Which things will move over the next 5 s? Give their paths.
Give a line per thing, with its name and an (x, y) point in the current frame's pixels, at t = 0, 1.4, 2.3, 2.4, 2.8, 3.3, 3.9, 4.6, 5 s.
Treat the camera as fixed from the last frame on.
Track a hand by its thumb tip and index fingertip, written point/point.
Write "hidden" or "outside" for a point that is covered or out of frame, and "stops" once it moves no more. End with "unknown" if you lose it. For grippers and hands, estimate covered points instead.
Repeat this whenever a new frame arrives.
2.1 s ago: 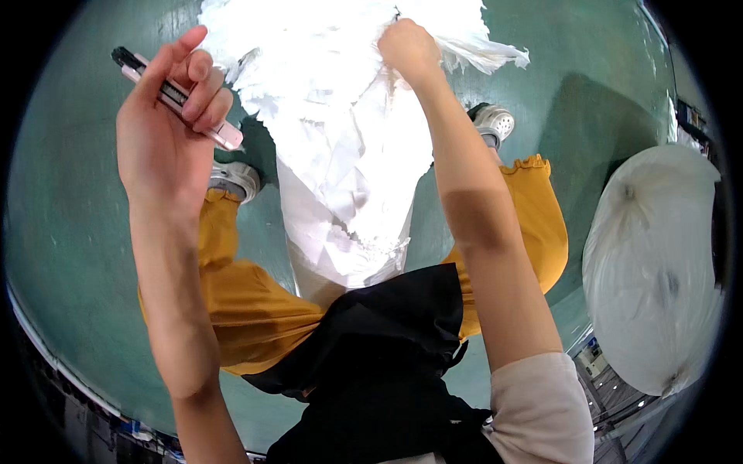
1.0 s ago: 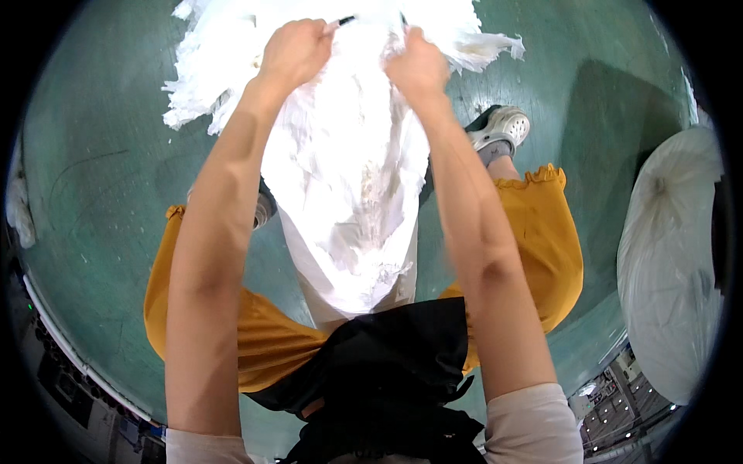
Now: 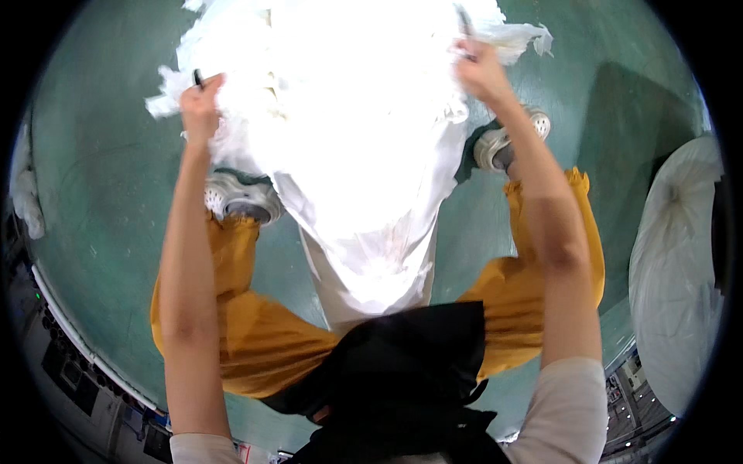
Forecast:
pink utility knife: (200, 84) (301, 129) (308, 236) (304, 232) (333, 231) (339, 228) (343, 230) (353, 249) (331, 247)
pink utility knife: (467, 32) (460, 97) (454, 219) (455, 218) (440, 212) (447, 208) (453, 205) (380, 236) (355, 238)
torn white paper layers: (348, 99) (369, 133) (358, 168) stops
left hand: (221, 82)/(234, 82) (307, 133)/(311, 127) (309, 238)/(312, 239) (307, 230)/(311, 231) (338, 237)/(337, 231) (345, 233)/(345, 231) (346, 236)/(347, 235) (377, 246)/(382, 250) (323, 236)/(328, 244)
right hand: (459, 66)/(447, 55) (457, 120)/(453, 117) (441, 219)/(440, 214) (443, 221)/(442, 217) (432, 212)/(431, 209) (442, 210)/(436, 209) (444, 208)/(441, 204) (387, 250)/(389, 234) outside

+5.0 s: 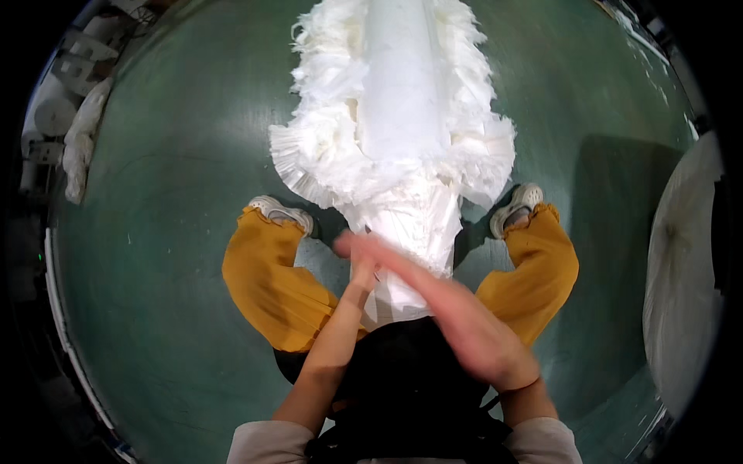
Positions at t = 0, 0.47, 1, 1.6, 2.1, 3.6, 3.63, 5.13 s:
pink utility knife: (382, 247) (365, 248) (371, 247) (362, 246) (368, 247) (361, 168) (360, 167) (351, 145)
pink utility knife: (402, 242) (382, 248) (392, 252) (377, 252) (383, 249) (441, 187) (440, 193) (435, 173)
left hand: (378, 238)/(380, 246) (379, 243)/(380, 252) (387, 245)/(387, 255) (376, 242)/(377, 252) (382, 244)/(381, 253) (366, 145)/(384, 153) (364, 145)/(382, 152) (345, 114)/(361, 120)

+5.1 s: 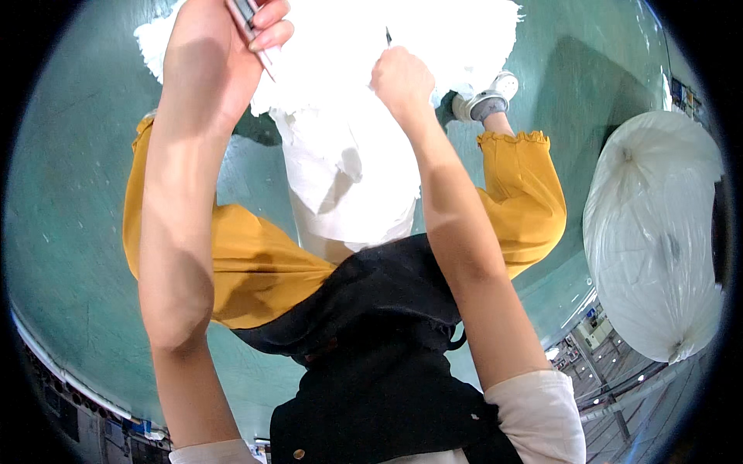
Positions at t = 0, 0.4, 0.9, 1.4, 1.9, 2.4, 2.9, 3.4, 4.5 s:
pink utility knife: (250, 26) (212, 36) (240, 63) (240, 80) (256, 73) (271, 67) hidden hidden hidden
pink utility knife: (390, 44) (384, 129) (384, 246) (395, 29) (386, 166) (406, 84) (380, 148) (384, 249) (395, 165)
left hand: outside outside outside outside outside outside/(293, 3) outside (344, 14)/(331, 19) (357, 53)/(343, 53)
right hand: (380, 64)/(387, 69) (378, 135)/(387, 142) (383, 254)/(392, 256) (393, 45)/(399, 56) (384, 177)/(393, 182) (398, 95)/(404, 105) (384, 161)/(393, 165) (384, 254)/(391, 258) (390, 174)/(399, 180)

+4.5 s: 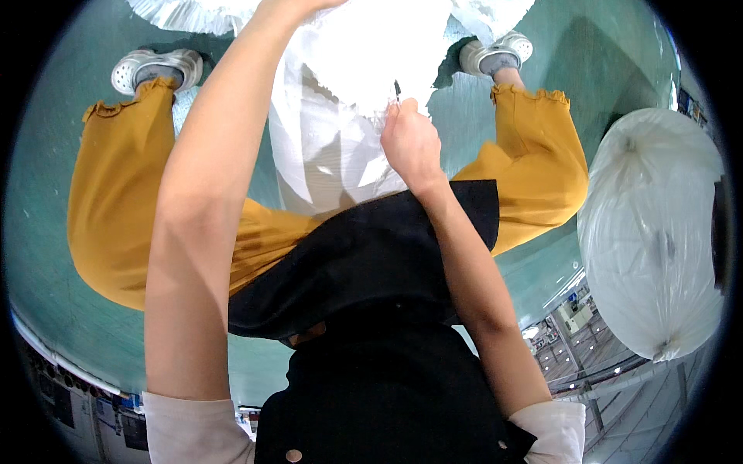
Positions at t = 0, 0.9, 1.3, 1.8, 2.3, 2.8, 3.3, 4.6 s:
pink utility knife: (399, 99) (400, 36) (392, 112) (381, 200) outside (385, 170) outside (411, 12)
left hand: outside outside outside outside outside outside outside (368, 22)/(363, 14)
right hand: (392, 108)/(403, 117) (398, 47)/(408, 56) (386, 122)/(397, 129) (382, 204)/(389, 209) (396, 5)/(401, 19) (380, 176)/(387, 183) (409, 10)/(416, 20) (398, 18)/(402, 29)

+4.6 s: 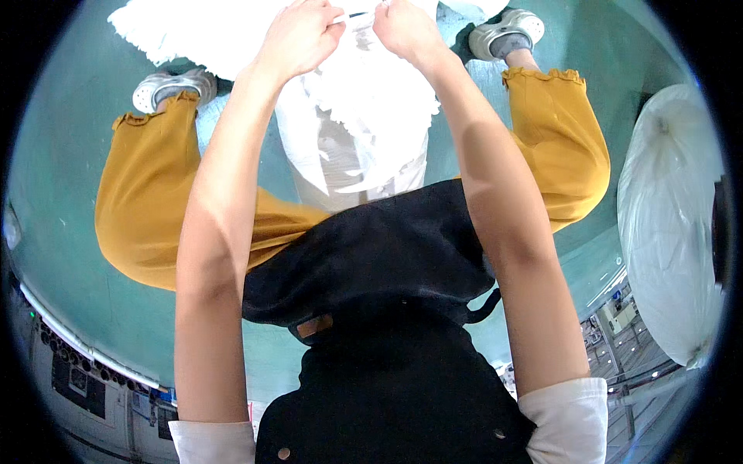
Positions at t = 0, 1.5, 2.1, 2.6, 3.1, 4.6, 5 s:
pink utility knife: (346, 16) hidden hidden hidden (320, 31) (350, 60) (328, 58)
pink utility knife: (388, 5) (409, 159) (375, 25) (377, 86) (395, 163) (383, 44) (391, 157)
left hand: (340, 24)/(337, 17) (325, 18)/(312, 22) (349, 28)/(337, 33) (327, 38)/(318, 40) (323, 36)/(316, 36) (341, 66)/(330, 69) (325, 66)/(317, 64)
right hand: (375, 13)/(384, 23) (403, 159)/(412, 165) (368, 41)/(383, 41) (375, 111)/(384, 105) (398, 168)/(407, 168) (379, 65)/(389, 62) (392, 170)/(398, 169)

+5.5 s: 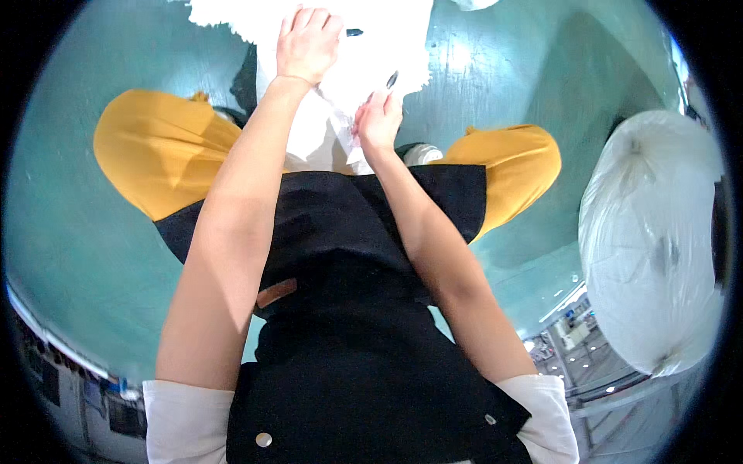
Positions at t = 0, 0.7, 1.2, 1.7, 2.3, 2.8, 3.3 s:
pink utility knife: (341, 34) outside outside hidden hidden hidden hidden
pink utility knife: (388, 89) (433, 37) outside (434, 2) (417, 75) (403, 144) (381, 223)
torn white paper layers: (360, 52) (404, 21) outside (416, 17) (416, 17) (416, 17) hidden
left hand: (337, 36)/(342, 23) outside outside outside outside unknown
right hand: (389, 91)/(380, 99) (424, 40)/(415, 52) outside (428, 14)/(431, 21) (410, 85)/(417, 94) (395, 155)/(405, 156) (378, 231)/(384, 231)

